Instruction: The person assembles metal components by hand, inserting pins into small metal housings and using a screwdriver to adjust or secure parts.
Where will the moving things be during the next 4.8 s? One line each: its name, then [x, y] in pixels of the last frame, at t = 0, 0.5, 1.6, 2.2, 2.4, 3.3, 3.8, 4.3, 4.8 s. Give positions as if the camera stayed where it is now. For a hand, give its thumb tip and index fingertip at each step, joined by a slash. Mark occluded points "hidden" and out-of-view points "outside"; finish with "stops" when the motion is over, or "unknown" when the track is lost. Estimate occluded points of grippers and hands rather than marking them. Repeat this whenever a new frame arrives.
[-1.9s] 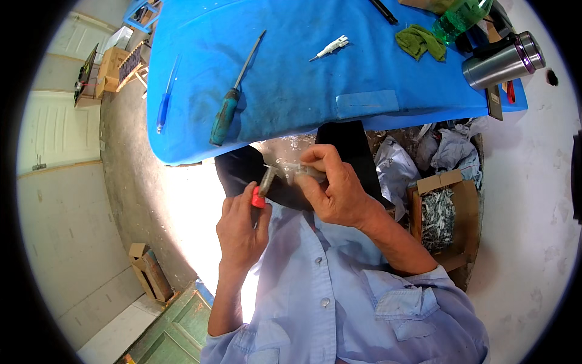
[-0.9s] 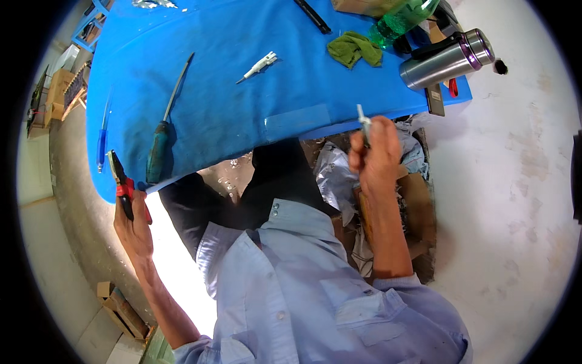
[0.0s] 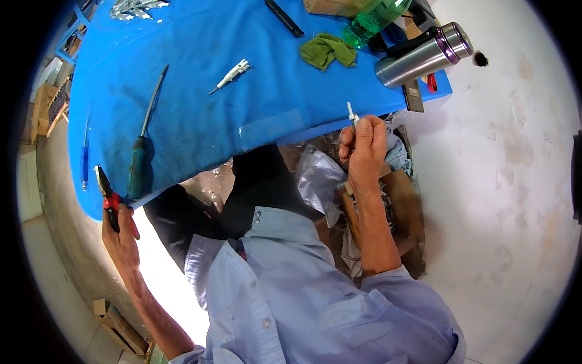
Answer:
red-handled pliers: [110, 198] [111, 188] [115, 180] stops
small metal housing: [356, 125] [339, 144] [256, 211] [239, 218] [238, 217] [239, 223] [238, 226] [235, 214] [233, 214]
small white plastic pin insert: [351, 112] [330, 126] [235, 207] [230, 219] [228, 217] [231, 225] [223, 229] [207, 231] [203, 230]
left hand: [118, 208]/[115, 200] [117, 197]/[105, 194] [217, 214]/[218, 201] [217, 222]/[219, 215] [217, 222]/[218, 216] [223, 226]/[222, 228] [209, 222]/[211, 226] [194, 225]/[199, 226] [187, 225]/[195, 222]
right hand: [354, 118]/[349, 119] [354, 130]/[333, 142] [254, 186]/[241, 212] [242, 202]/[237, 220] [242, 201]/[239, 221] [241, 213]/[244, 227] [241, 213]/[233, 223] [243, 207]/[226, 209] [243, 217]/[225, 204]

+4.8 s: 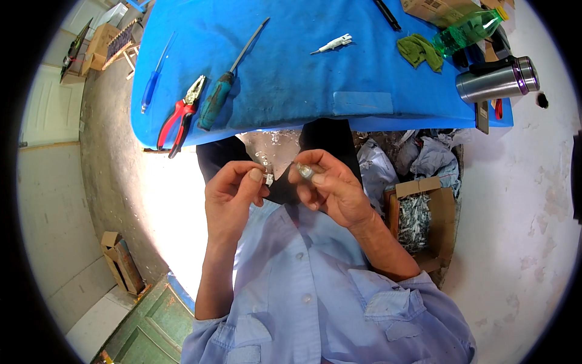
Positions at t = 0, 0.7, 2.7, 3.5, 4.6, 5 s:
small metal housing: [306, 172] [306, 167] [310, 167] [320, 155] [308, 160] [301, 163]
small white plastic pin insert: [269, 179] [222, 146] hidden hidden hidden hidden
left hand: [255, 169]/[262, 170] [205, 138]/[213, 139] outside [350, 284]/[354, 287] [301, 180]/[296, 165] [295, 176]/[289, 164]
right hand: [316, 177]/[300, 160] [308, 180]/[305, 155] [317, 165]/[306, 157] [331, 147]/[309, 144] [318, 154]/[292, 154] [313, 156]/[290, 158]

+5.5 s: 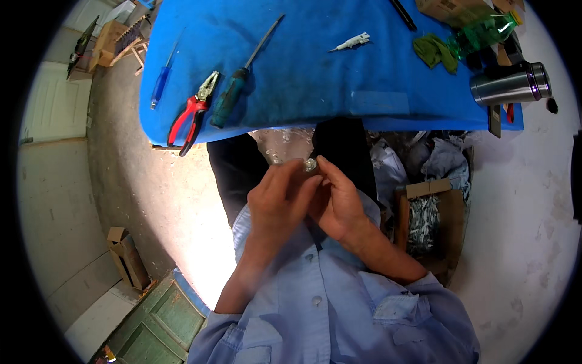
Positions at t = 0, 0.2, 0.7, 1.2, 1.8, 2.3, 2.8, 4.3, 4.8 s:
white pointed plastic component: [354, 42] [354, 42] [354, 42] [354, 42] [354, 42] [354, 47] [389, 51] hidden hidden
left hand: [310, 177]/[300, 163] [303, 179]/[296, 165] [206, 200]/[205, 200] [166, 168]/[151, 171] [142, 102]/[140, 102] [141, 92]/[146, 93] [141, 92]/[146, 95] [141, 92]/[138, 95] [140, 95]/[140, 95]
right hand: [323, 156]/[304, 162] [318, 164]/[300, 173] [338, 138]/[331, 134] [380, 103]/[376, 97] [382, 64]/[381, 56] [365, 54]/[360, 42] [402, 51]/[385, 49] [451, 189]/[450, 190] [421, 94]/[421, 95]

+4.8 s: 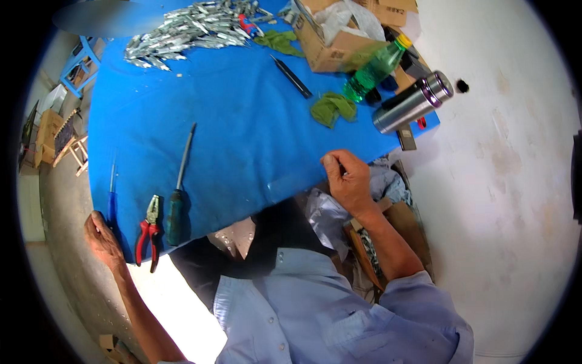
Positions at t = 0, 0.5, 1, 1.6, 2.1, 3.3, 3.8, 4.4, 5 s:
green-handled screwdriver: [177, 192] [177, 192] [177, 192] [177, 192] [177, 192] [177, 192] [177, 192] [177, 192] [182, 204]
long metal component: hidden hidden hidden hidden hidden [263, 161] [259, 199] stops
left hand: [95, 215]/[93, 213] [98, 214]/[99, 214] [99, 214]/[100, 214] [101, 212]/[102, 215] [102, 214]/[102, 215] [98, 210]/[99, 209] [119, 239]/[110, 230] [183, 230]/[166, 218] [183, 230]/[170, 218]
right hand: [327, 159]/[327, 158] [283, 154]/[287, 158] [283, 153]/[287, 157] [280, 153]/[284, 156] [185, 85]/[189, 80] [280, 180]/[273, 182] [274, 221]/[271, 220] [271, 227]/[265, 221] [271, 217]/[264, 224]

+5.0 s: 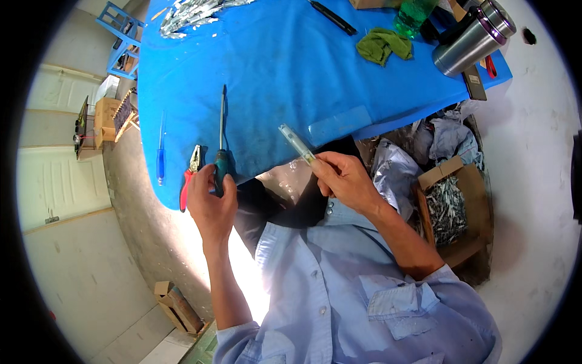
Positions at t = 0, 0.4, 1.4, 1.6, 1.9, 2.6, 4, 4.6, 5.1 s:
green-handled screwdriver: [221, 152] [229, 179] [248, 225] [244, 225] [238, 223] [232, 216] [228, 202] [229, 187] [226, 164]
long metal component: [299, 147] [299, 151] [297, 149] [295, 151] [296, 152] [296, 153] [294, 154] stops
left hand: [225, 177]/[213, 167] [223, 203]/[226, 191] [247, 248]/[241, 229] [243, 248]/[239, 231] [235, 245]/[235, 228] [228, 239]/[228, 221] [211, 233]/[220, 213] [211, 219]/[215, 194] [201, 185]/[209, 164]
right hand: [313, 164]/[308, 171] [313, 168]/[309, 173] [305, 159]/[299, 170] [301, 164]/[304, 172] [302, 165]/[309, 173] [305, 165]/[315, 167] [300, 172]/[315, 171] [297, 177]/[314, 170] [297, 185]/[314, 166]

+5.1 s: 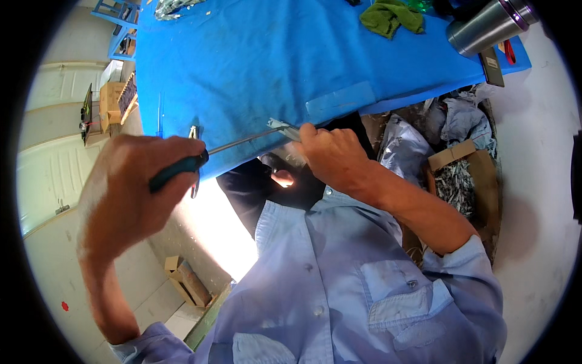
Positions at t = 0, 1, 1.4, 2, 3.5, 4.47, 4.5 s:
green-handled screwdriver: [206, 154] [229, 202] [229, 209] [232, 210] [222, 197] [228, 212] [228, 212]
long metal component: [288, 131] [291, 145] [290, 142] [293, 145] stops
left hand: [186, 174]/[193, 152] [222, 227]/[225, 208] [225, 231]/[225, 213] [226, 231]/[227, 211] [211, 223]/[217, 202] [224, 230]/[223, 215] [225, 231]/[223, 216]
right hand: [296, 164]/[313, 145] [301, 152]/[302, 167] [296, 151]/[292, 164] [298, 154]/[301, 171] [298, 155]/[306, 160] [296, 155]/[301, 155] [296, 155]/[302, 156]

